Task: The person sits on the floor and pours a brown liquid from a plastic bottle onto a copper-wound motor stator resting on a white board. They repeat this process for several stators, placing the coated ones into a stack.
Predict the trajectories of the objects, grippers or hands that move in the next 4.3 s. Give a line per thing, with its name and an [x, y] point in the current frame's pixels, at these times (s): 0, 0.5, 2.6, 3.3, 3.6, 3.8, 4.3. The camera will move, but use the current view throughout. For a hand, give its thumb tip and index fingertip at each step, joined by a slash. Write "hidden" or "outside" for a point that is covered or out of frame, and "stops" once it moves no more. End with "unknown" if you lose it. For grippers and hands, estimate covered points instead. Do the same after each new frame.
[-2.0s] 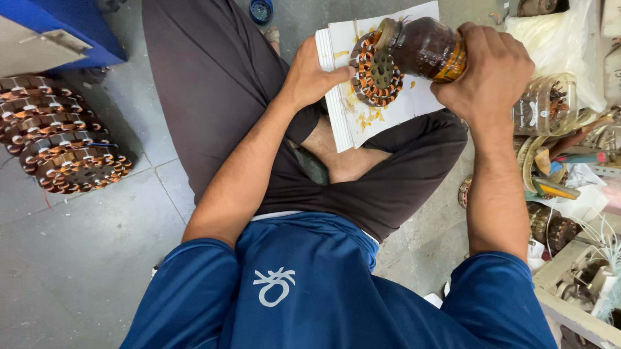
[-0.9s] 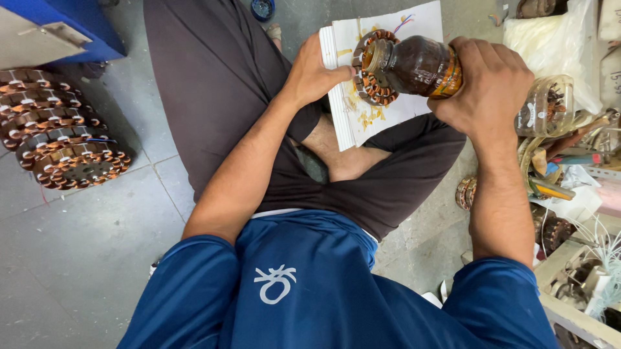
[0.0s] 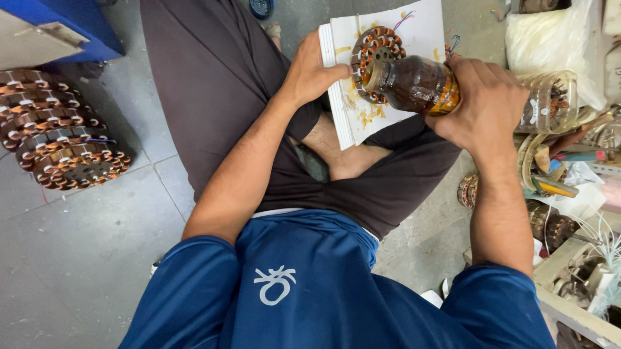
plastic bottle of brown liquid: [417, 84] [418, 91] [471, 116] [475, 97] [493, 121] [509, 162] [523, 201]
stained white board: [382, 75] [382, 72] [417, 113] stops
copper-wound motor stator: [377, 64] [377, 60] hidden [138, 212] [148, 215] [154, 232] [154, 232]
right hand: [439, 106]/[451, 70] [437, 110]/[450, 76] [437, 111]/[485, 100] [449, 98]/[500, 82] [471, 120]/[528, 109] [464, 154]/[505, 153] [488, 185]/[529, 189]

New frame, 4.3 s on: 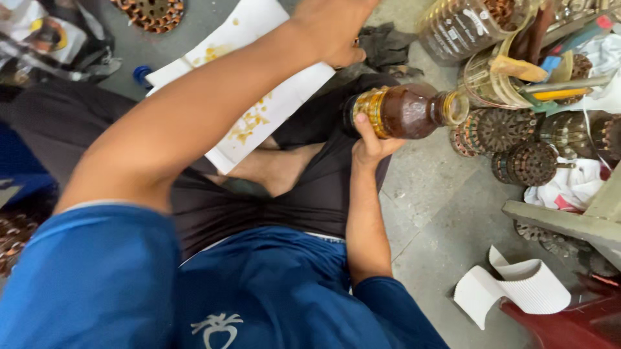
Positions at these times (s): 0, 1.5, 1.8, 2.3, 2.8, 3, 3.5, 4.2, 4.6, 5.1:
plastic bottle of brown liquid: [403, 111] [381, 107] [380, 104] [374, 101] [337, 65] [303, 67] [286, 95] [280, 98] [285, 99] [291, 101]
stained white board: [244, 87] [244, 87] [244, 87] [244, 87] [241, 89] [233, 99] [229, 102] [228, 96] [225, 100] [226, 104]
copper-wound motor stator: hidden [234, 81] [230, 94] [227, 90] [233, 87] [229, 91] [224, 96] [222, 90] [219, 93] [222, 98]
right hand: [359, 115]/[404, 97] [341, 115]/[377, 96] [342, 113]/[377, 94] [335, 110]/[366, 90] [298, 93]/[331, 62] [270, 96]/[302, 60] [304, 109]/[295, 66] [303, 111]/[293, 72] [307, 117]/[298, 74] [310, 121]/[302, 78]

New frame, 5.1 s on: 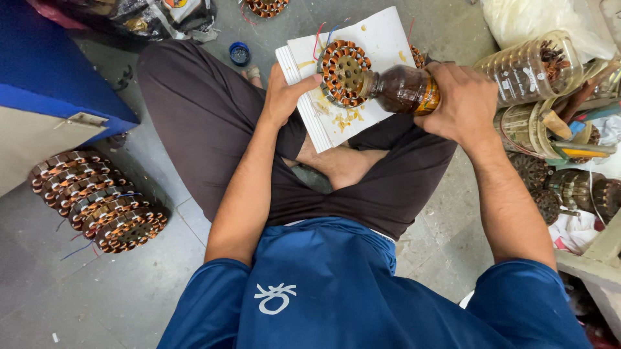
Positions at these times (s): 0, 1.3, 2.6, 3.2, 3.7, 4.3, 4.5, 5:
plastic bottle of brown liquid: [406, 90] [414, 87] [401, 63] [396, 58] [385, 50] [386, 51] [382, 58] [389, 65]
right hand: [419, 113]/[427, 69] [429, 106]/[440, 71] [419, 84]/[429, 48] [420, 78]/[425, 44] [416, 67]/[418, 33] [415, 69]/[415, 36] [414, 75]/[413, 42] [421, 79]/[418, 46]

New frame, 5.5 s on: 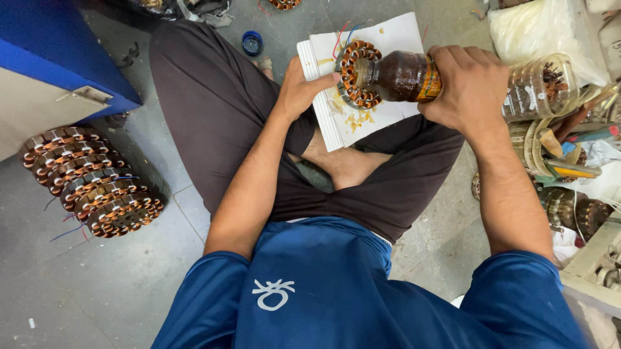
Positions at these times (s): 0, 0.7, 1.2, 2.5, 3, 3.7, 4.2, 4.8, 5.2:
plastic bottle of brown liquid: [404, 77] [410, 90] [410, 92] [427, 108] [421, 103] [432, 99] [435, 91] [437, 84] [429, 67]
right hand: [434, 92]/[436, 61] [433, 105]/[439, 72] [434, 107]/[439, 74] [446, 126]/[456, 91] [443, 120]/[454, 87] [456, 117]/[463, 86] [459, 111]/[467, 80] [458, 104]/[469, 73] [453, 91]/[462, 60]

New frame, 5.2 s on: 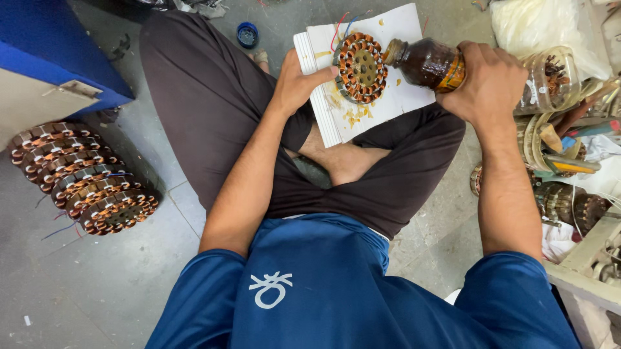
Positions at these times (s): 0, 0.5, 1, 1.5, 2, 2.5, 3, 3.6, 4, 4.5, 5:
plastic bottle of brown liquid: [430, 64] [430, 62] [425, 62] [422, 62] [416, 56] [409, 55] [398, 63] [399, 73] [399, 75] [408, 93] [416, 107]
stained white board: [365, 75] [366, 78] [364, 84] [367, 90] stops
copper-wound motor stator: [361, 68] [362, 71] [360, 77] [362, 83] [365, 87] [366, 85] [362, 84] [362, 84] [363, 86] [364, 83] [366, 81]
left hand: [336, 72]/[336, 56] [338, 75]/[338, 59] [337, 81]/[337, 65] [341, 89]/[339, 72] [344, 92]/[342, 78] [345, 91]/[342, 77] stops
right hand: [454, 88]/[464, 57] [453, 84]/[461, 52] [447, 82]/[456, 52] [446, 83]/[452, 51] [446, 73]/[448, 43] [439, 72]/[441, 39] [431, 75]/[429, 43] [431, 84]/[429, 53] [432, 88]/[430, 55] [433, 103]/[436, 72] [437, 123]/[441, 87]

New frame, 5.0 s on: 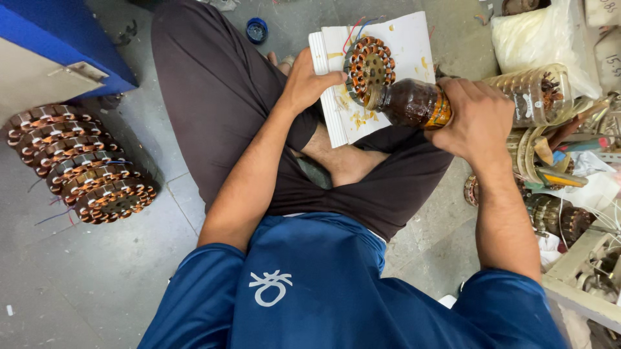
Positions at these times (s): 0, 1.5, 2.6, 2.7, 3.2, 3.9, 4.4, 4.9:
plastic bottle of brown liquid: [415, 104] [472, 114] [463, 111] [462, 111] [459, 112] [495, 135] [408, 62] [399, 95]
stained white board: [374, 79] [350, 67] stops
copper-wound motor stator: [370, 71] [335, 65] [346, 59] [347, 57] [362, 34] [355, 45] [331, 11] outside
left hand: [343, 77]/[341, 58] [282, 49]/[244, 12] [348, 94]/outside [351, 92]/outside [367, 75]/outside [355, 86]/outside [349, 51]/outside [38, 97]/outside
right hand: [433, 121]/[443, 86] [428, 119]/[467, 106] [423, 116]/[455, 102] [422, 116]/[454, 102] [420, 115]/[452, 103] [443, 115]/[487, 111] [367, 74]/[410, 58] [356, 94]/[399, 83]

